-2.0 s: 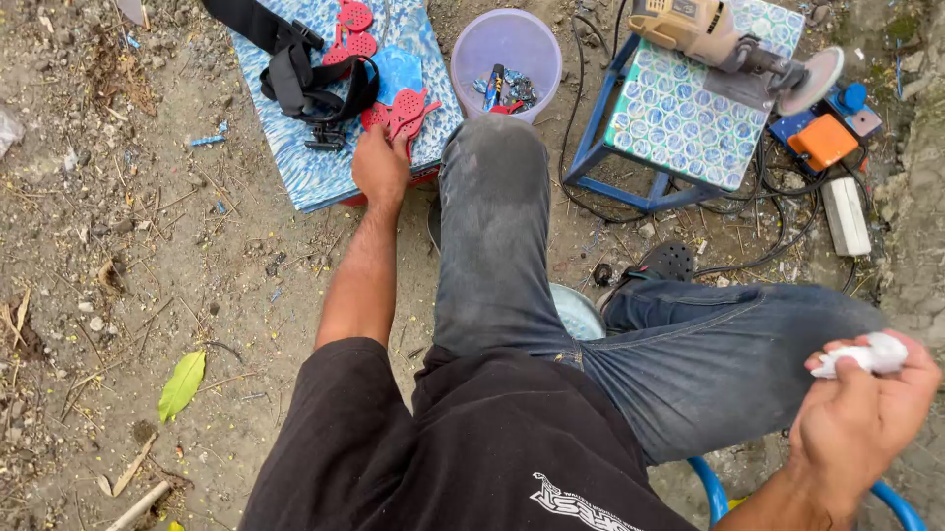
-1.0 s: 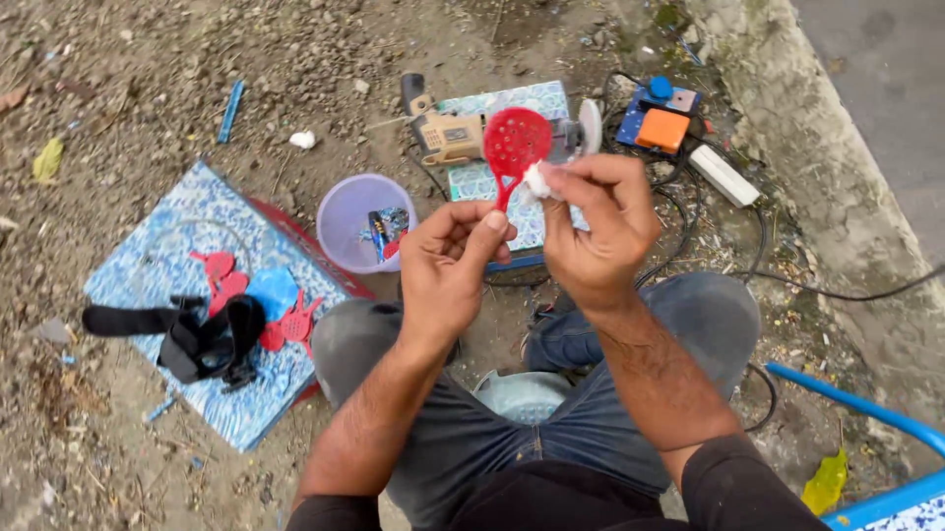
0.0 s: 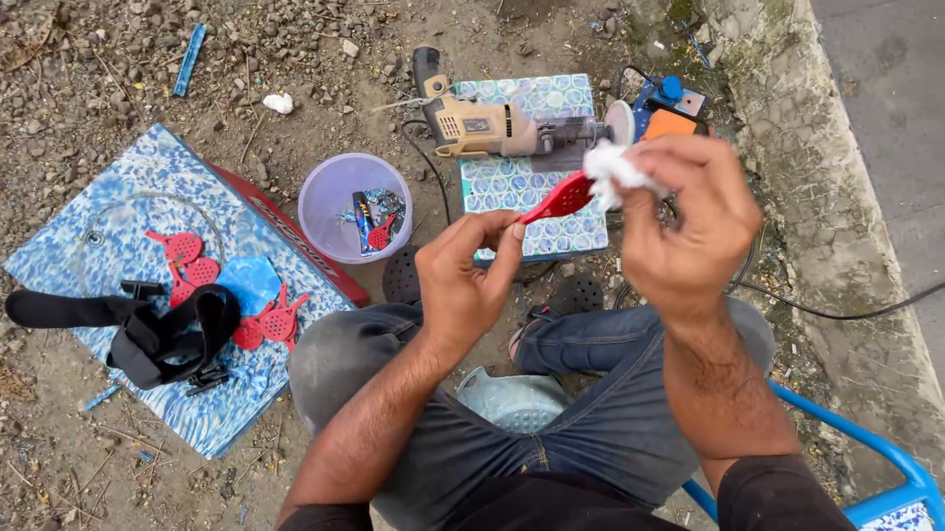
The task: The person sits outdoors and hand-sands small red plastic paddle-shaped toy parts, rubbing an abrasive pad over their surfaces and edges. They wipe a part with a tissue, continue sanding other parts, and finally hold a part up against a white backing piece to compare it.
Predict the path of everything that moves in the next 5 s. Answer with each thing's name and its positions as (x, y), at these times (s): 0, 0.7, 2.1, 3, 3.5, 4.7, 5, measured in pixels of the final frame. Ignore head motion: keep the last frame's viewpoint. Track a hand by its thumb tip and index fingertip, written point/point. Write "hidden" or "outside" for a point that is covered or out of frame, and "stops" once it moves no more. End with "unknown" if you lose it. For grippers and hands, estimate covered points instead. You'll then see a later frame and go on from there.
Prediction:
red plastic toy paddle: (564, 198) (546, 226) (541, 267) (574, 245) (548, 247) (510, 242) (527, 230)
crumpled white tissue: (613, 171) (587, 213) (567, 242) (620, 220) (588, 270) (563, 207) (571, 186)
left hand: (518, 229)/(511, 219) (520, 226)/(512, 210) (526, 251)/(553, 232) (540, 260)/(554, 236) (542, 253)/(526, 229) (524, 248)/(518, 223) (520, 248)/(522, 216)
right hand: (621, 165)/(634, 157) (581, 205)/(585, 196) (569, 239)/(581, 228) (619, 209)/(618, 203) (570, 269)/(591, 253) (571, 204)/(577, 189) (577, 186)/(581, 172)

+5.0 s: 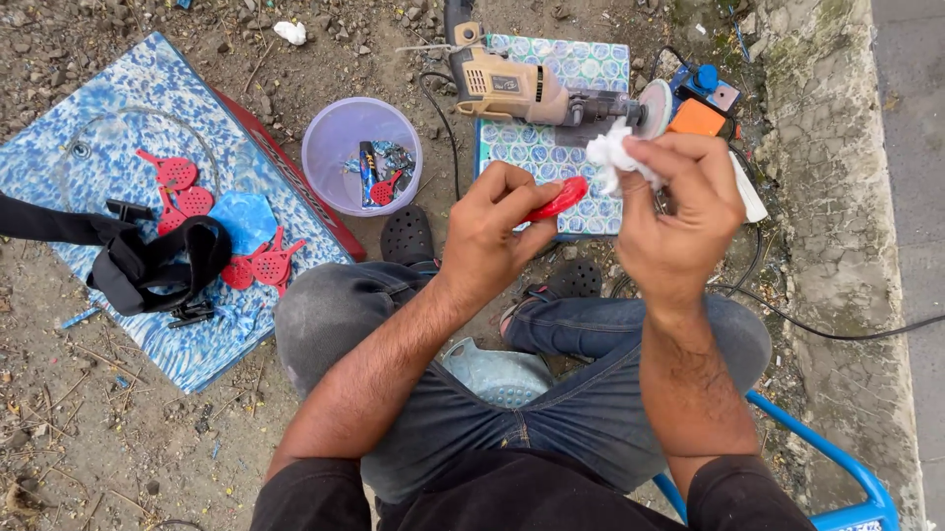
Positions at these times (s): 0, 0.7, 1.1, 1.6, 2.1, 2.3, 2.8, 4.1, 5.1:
red plastic toy paddle: (558, 199) (550, 201) (569, 194) (548, 222) (565, 199) (558, 203) (603, 210) (433, 228) (441, 236)
crumpled white tissue: (617, 155) (600, 188) (651, 172) (626, 191) (520, 222) (628, 183) (597, 169) (518, 220) (518, 220)
left hand: (546, 218)/(557, 182) (551, 216)/(556, 188) (552, 221)/(560, 199) (559, 223)/(558, 205) (555, 231)/(559, 196) (554, 222)/(559, 193) (586, 240)/(596, 206) (421, 248)/(431, 232) (428, 243)/(431, 240)
right hand: (622, 157)/(632, 141) (594, 204)/(610, 184) (651, 187)/(666, 177) (628, 202)/(642, 191) (553, 239)/(542, 227) (638, 189)/(656, 183) (616, 160)/(628, 144) (801, 333)/(826, 321) (821, 327)/(842, 321)

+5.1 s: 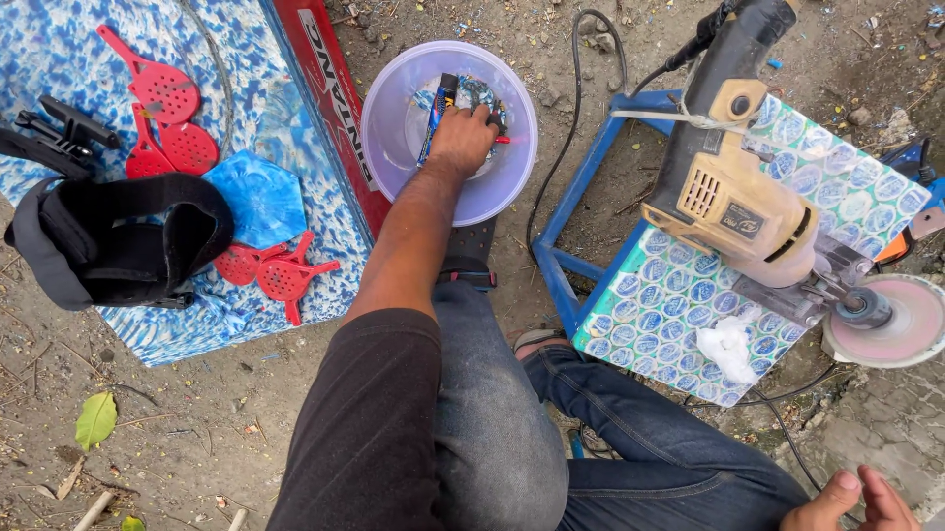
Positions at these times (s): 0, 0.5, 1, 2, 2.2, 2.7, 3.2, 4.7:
red plastic toy paddle: (502, 140) (499, 144) (491, 150) (482, 120) (467, 107) (663, 407) outside outside
small dark abrasive strip: hidden hidden hidden hidden hidden (731, 453) outside outside
left hand: (482, 141)/(486, 137) (478, 142)/(479, 140) (475, 146)/(469, 150) (462, 124)/(469, 123) (464, 133)/(464, 112) (714, 455)/(726, 402) outside outside
right hand: (845, 484)/(865, 488) (837, 485)/(856, 485) (839, 480)/(855, 481) (842, 472)/(853, 469) (843, 466)/(860, 460) (749, 512)/(846, 449) outside outside

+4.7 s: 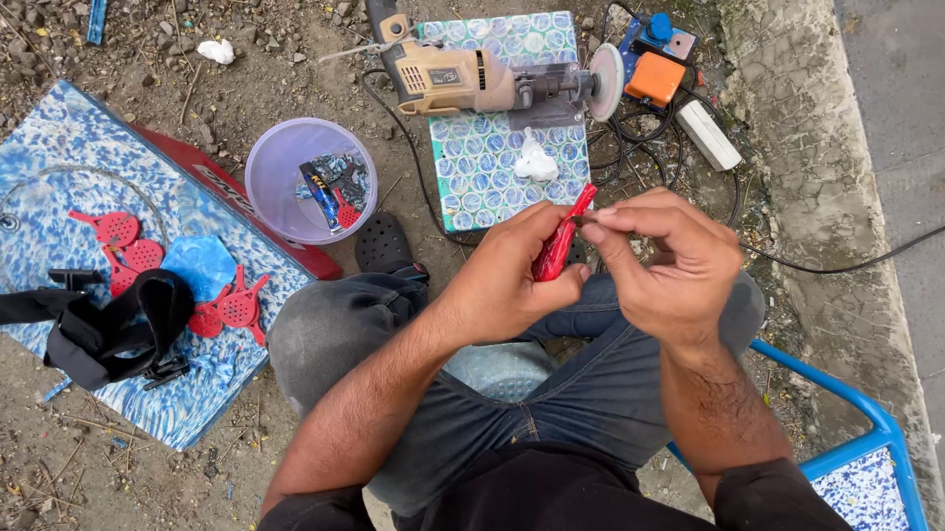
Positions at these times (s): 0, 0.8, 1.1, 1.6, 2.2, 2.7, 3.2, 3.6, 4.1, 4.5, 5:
red plastic toy paddle: (560, 240) (561, 246) (556, 246) (550, 248) (551, 247) (550, 241) (546, 245) (544, 249) (544, 255) (542, 258) (559, 242)
small dark abrasive strip: (585, 218) (631, 211) (632, 205) (580, 226) (579, 229) (600, 196) (624, 189) (602, 230) (581, 220) (588, 220) (579, 236)
left hand: (583, 279)/(585, 223) (577, 286)/(606, 235) (580, 285)/(595, 225) (581, 283)/(572, 219) (569, 270)/(564, 213) (569, 257)/(558, 207) (562, 248)/(554, 223) (556, 255)/(558, 227) (551, 264)/(553, 241) (569, 276)/(544, 254) (572, 253)/(563, 230)
right hand: (585, 231)/(603, 223) (645, 197)/(676, 200) (642, 195)/(669, 198) (578, 239)/(595, 240) (580, 239)/(600, 240) (615, 187)/(640, 192) (629, 199)/(648, 192) (619, 228)/(632, 217) (600, 229)/(615, 215) (604, 229)/(616, 213) (594, 249)/(614, 246)

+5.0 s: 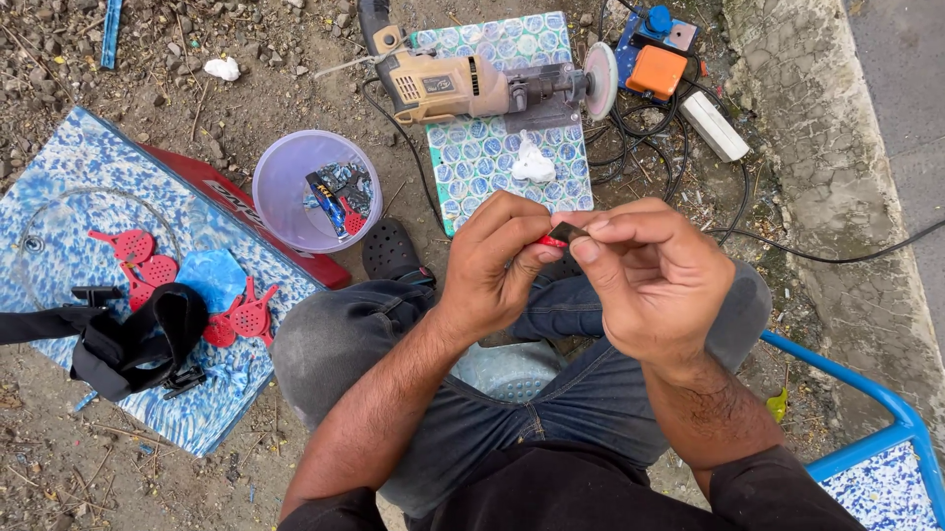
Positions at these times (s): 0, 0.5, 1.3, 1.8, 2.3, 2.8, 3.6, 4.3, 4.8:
small dark abrasive strip: (569, 233) (572, 225) (572, 212) (571, 233) (561, 215) (563, 235) (559, 230) (553, 219) (555, 234)
left hand: (564, 251)/(555, 228) (565, 251)/(559, 237) (567, 251)/(557, 233) (561, 251)/(554, 240) (558, 261)/(556, 256) (550, 251)/(544, 257) (545, 249)/(533, 260) (546, 253)/(543, 256) (543, 248)/(533, 259)
right hand: (584, 246)/(603, 242) (587, 231)/(603, 217) (590, 228)/(602, 219) (591, 232)/(606, 222) (577, 222)/(589, 208) (584, 230)/(595, 215) (579, 228)/(587, 214) (569, 225)/(576, 208) (576, 232)/(585, 215)

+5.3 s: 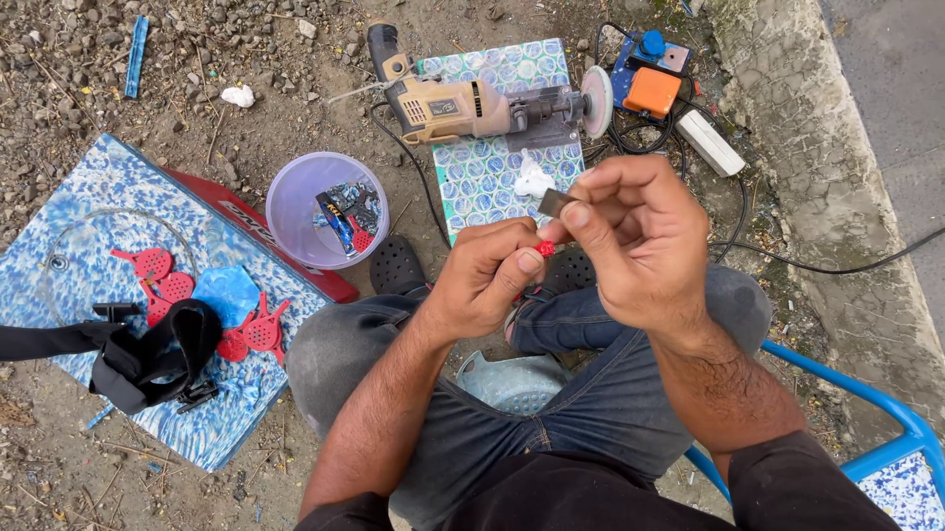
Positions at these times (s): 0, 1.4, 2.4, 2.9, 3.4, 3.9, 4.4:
red plastic toy paddle: (543, 249) (532, 237) (533, 223) (537, 227) (531, 228) (535, 254) (551, 246)
small dark abrasive strip: (557, 204) (577, 170) (551, 205) (591, 161) (584, 163) (587, 180) (695, 106)
left hand: (539, 253)/(535, 268) (525, 237)/(532, 223) (520, 225)/(525, 202) (523, 232)/(528, 208) (520, 228)/(522, 210) (560, 262)/(559, 241) (560, 256)/(566, 244)
right hand: (569, 213)/(577, 200) (581, 224)/(595, 173) (564, 217)/(580, 206) (598, 176)/(617, 173) (589, 187)/(606, 183) (588, 201)/(606, 186) (680, 138)/(694, 109)

